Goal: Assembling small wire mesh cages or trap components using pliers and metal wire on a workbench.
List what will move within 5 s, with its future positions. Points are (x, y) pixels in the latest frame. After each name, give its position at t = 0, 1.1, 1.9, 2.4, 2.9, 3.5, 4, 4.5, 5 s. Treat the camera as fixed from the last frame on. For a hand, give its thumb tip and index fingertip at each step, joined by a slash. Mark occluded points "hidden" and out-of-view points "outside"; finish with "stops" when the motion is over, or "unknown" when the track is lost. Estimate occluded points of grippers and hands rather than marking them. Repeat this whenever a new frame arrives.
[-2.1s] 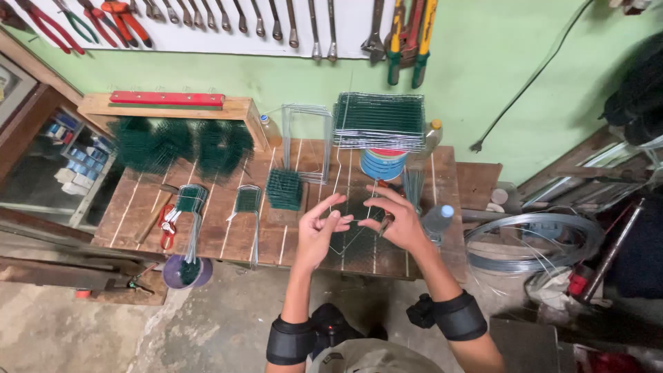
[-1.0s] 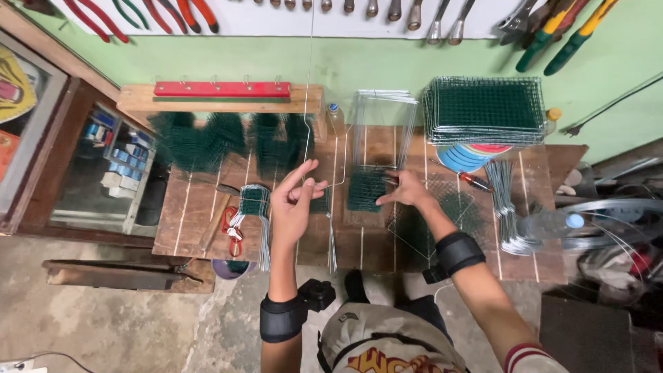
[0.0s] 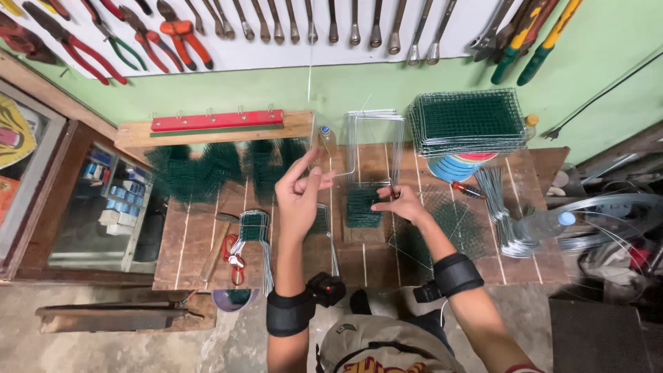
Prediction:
bent silver wire frame: (323, 176) (349, 162) (410, 197) (440, 214) (455, 207) (455, 211) (462, 198) stops
red-handled needle-nose pliers: (394, 193) (480, 184) (479, 195) (503, 196) (531, 193) (530, 192) (517, 197) (529, 205) (514, 212)
small green mesh piece: (364, 200) (460, 145) (433, 179) (457, 188) (473, 187) (472, 190) (465, 190) (468, 199) (466, 202)
left hand: (317, 170)/(316, 149) (331, 147)/(328, 121) (406, 182)/(400, 150) (426, 195)/(425, 172) (445, 194)/(433, 163) (455, 194)/(449, 166) (456, 194)/(448, 164) (450, 193)/(439, 165) (445, 190)/(452, 174)
right hand: (374, 209)/(378, 192) (478, 164)/(479, 161) (450, 183)/(463, 166) (481, 190)/(483, 188) (505, 186)/(507, 187) (502, 189)/(505, 188) (489, 195)/(489, 184) (508, 203)/(495, 171) (506, 219)/(491, 182)

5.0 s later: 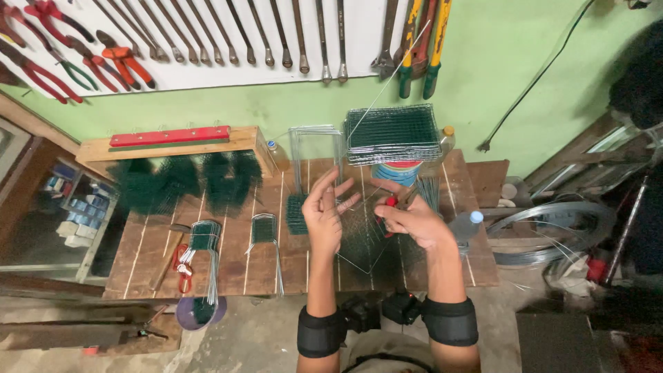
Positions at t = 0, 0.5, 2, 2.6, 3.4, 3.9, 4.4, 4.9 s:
bent silver wire frame: (350, 197) (352, 197) (356, 201) (357, 206) (357, 207) (355, 208) stops
red-handled needle-nose pliers: (392, 205) (412, 198) (415, 194) (417, 193) (417, 193) (417, 195) (419, 200) (420, 203)
small green mesh piece: (350, 197) (354, 193) (360, 187) (360, 196) (358, 196) stops
left hand: (330, 186)/(338, 173) (352, 201)/(342, 166) (369, 202)/(319, 159) (370, 212)/(344, 165) (365, 209)/(345, 168) (364, 213)/(343, 170) (366, 221)/(343, 168) (362, 213)/(343, 167)
right hand: (382, 211)/(376, 181) (395, 199)/(393, 169) (393, 185)/(390, 183) (403, 181)/(393, 178) (395, 193)/(391, 175) (395, 194)/(391, 178) (399, 204)/(396, 194) (400, 203)/(393, 193)

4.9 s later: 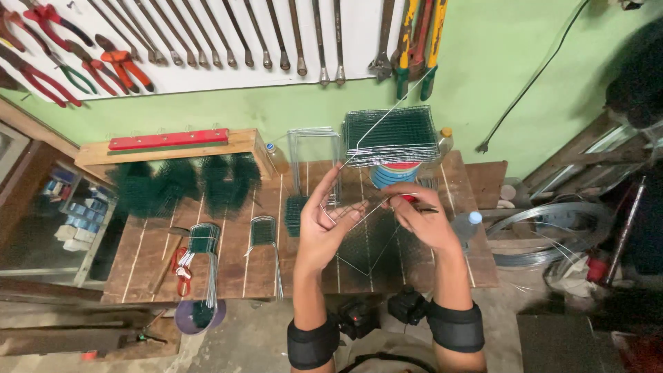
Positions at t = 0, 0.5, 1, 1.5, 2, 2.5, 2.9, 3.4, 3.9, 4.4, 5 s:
bent silver wire frame: (347, 212) (347, 213) (349, 216) (350, 218) (348, 221) (349, 221) (350, 221) (352, 223) (353, 225) stops
red-handled needle-nose pliers: (413, 202) (416, 205) (416, 210) (418, 213) (418, 215) (419, 216) (421, 216) (425, 218) (428, 218) stops
small green mesh piece: (349, 200) (349, 199) (349, 202) (350, 204) (350, 205) (351, 206) (353, 206) (355, 206) (357, 208) (360, 208) (365, 209)
left hand: (356, 213)/(336, 167) (357, 214)/(335, 167) (359, 225)/(338, 170) (359, 230)/(340, 173) (358, 233)/(339, 175) (356, 232)/(342, 176) (359, 233)/(343, 177) (361, 231)/(347, 175) (360, 228)/(347, 177) stops
right hand: (394, 202)/(387, 193) (399, 196)/(387, 195) (395, 207)/(386, 203) (396, 215)/(388, 208) (393, 216)/(387, 208) (394, 215)/(389, 209) (395, 217)/(390, 209) (397, 217)/(392, 208) (398, 220)/(394, 208) (400, 225)/(396, 211) (397, 219)/(396, 211)

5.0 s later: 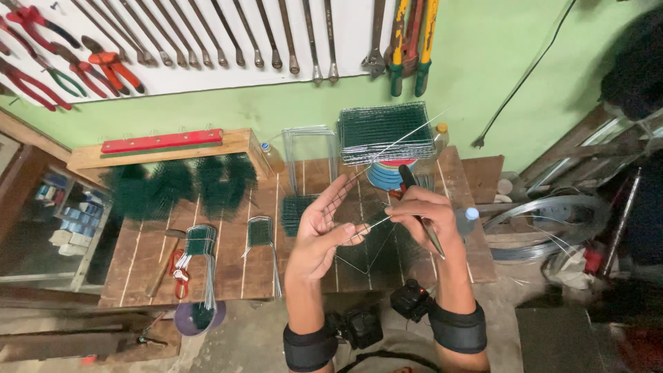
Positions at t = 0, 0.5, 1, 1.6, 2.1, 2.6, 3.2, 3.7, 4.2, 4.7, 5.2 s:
bent silver wire frame: (352, 223) (351, 222) (350, 223) (343, 215) (329, 202) (313, 190) (315, 182) (310, 184) (310, 189) (313, 191) (315, 192)
red-handled needle-nose pliers: (424, 219) (422, 214) (419, 215) (413, 206) (389, 194) (359, 202) (359, 186) (367, 191) (362, 200) (357, 196) (356, 195)
small green mesh piece: (358, 206) (357, 205) (356, 206) (345, 202) (328, 189) (309, 181) (311, 170) (303, 176) (305, 181) (307, 182) (311, 183)
left hand: (352, 227)/(344, 177) (353, 226)/(344, 176) (355, 229)/(343, 176) (353, 220)/(330, 168) (340, 209)/(314, 161) (320, 193)/(288, 149) (326, 189)/(298, 142) (317, 193)/(282, 149) (313, 196)/(280, 152) (317, 198)/(285, 152) (321, 198)/(290, 155)
right hand: (392, 215)/(390, 208) (397, 206)/(391, 206) (397, 209)/(393, 208) (387, 207)/(388, 201) (369, 193)/(368, 191) (355, 192)/(352, 182) (351, 181)/(352, 171) (349, 189)/(355, 174) (350, 191)/(353, 178) (347, 191)/(349, 184) (346, 191)/(347, 188)

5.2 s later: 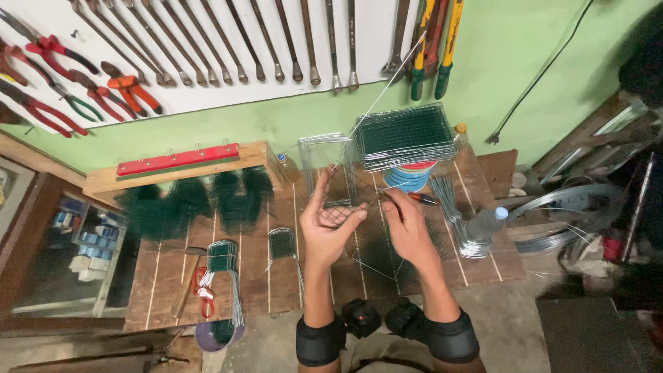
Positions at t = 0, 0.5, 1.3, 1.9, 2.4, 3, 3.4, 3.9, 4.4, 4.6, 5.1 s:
bent silver wire frame: (352, 205) (353, 209) (354, 217) (344, 199) (345, 199) (343, 207) (342, 208) (345, 213) (351, 223) stops
red-handled needle-nose pliers: (394, 205) (397, 208) (406, 184) (384, 201) (378, 202) (383, 203) (386, 198) (396, 203) (407, 196) (406, 197) (398, 199)
small green mesh piece: (347, 196) (348, 200) (355, 200) (347, 202) (346, 202) (342, 207) (337, 204) (336, 209) (341, 211) (343, 211) (347, 208)
left hand: (360, 211)/(325, 168) (360, 215)/(326, 172) (363, 223)/(347, 174) (354, 208)/(325, 199) (354, 207)/(331, 203) (355, 210)/(319, 184) (354, 210)/(309, 177) (359, 221)/(307, 181) (359, 233)/(318, 178) (360, 234)/(321, 178) (359, 233)/(325, 174)
right hand: (384, 202)/(383, 198) (385, 203)/(387, 196) (393, 211)/(399, 181) (384, 204)/(376, 192) (381, 201)/(369, 195) (382, 201)/(373, 200) (385, 200)/(381, 187) (391, 214)/(388, 198) (391, 221)/(391, 199) (392, 219)/(395, 200) (387, 222)/(394, 199)

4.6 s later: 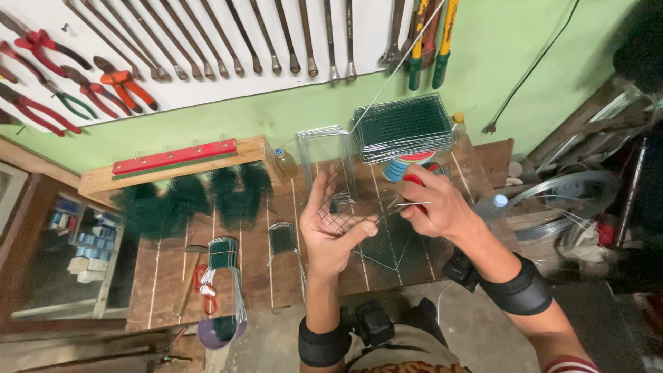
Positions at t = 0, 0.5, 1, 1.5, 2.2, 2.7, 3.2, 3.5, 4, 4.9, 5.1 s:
bent silver wire frame: (358, 214) (358, 217) (351, 207) (350, 204) (363, 214) (364, 199) (370, 203) (377, 203) (378, 199) stops
red-handled needle-nose pliers: (410, 186) (403, 189) (411, 183) (403, 199) (418, 164) (421, 185) (430, 188) stops
small green mesh piece: (348, 202) (352, 199) (344, 192) (343, 194) (349, 197) (364, 184) (368, 191) (371, 187) stops
left hand: (367, 224)/(325, 170) (365, 223)/(329, 166) (359, 214)/(320, 160) (358, 209)/(316, 162) (354, 206)/(346, 179) (362, 195)/(356, 176) (360, 193)/(352, 181) (366, 194)/(360, 181) (365, 193)/(356, 173) (373, 196)/(364, 173) (370, 195)/(361, 171)
right hand: (398, 208)/(399, 190) (393, 212)/(398, 189) (388, 197)/(396, 172) (385, 192)/(382, 188) (396, 166)/(394, 166) (405, 181)/(400, 176) (409, 182)/(407, 173) (413, 177)/(410, 169) stops

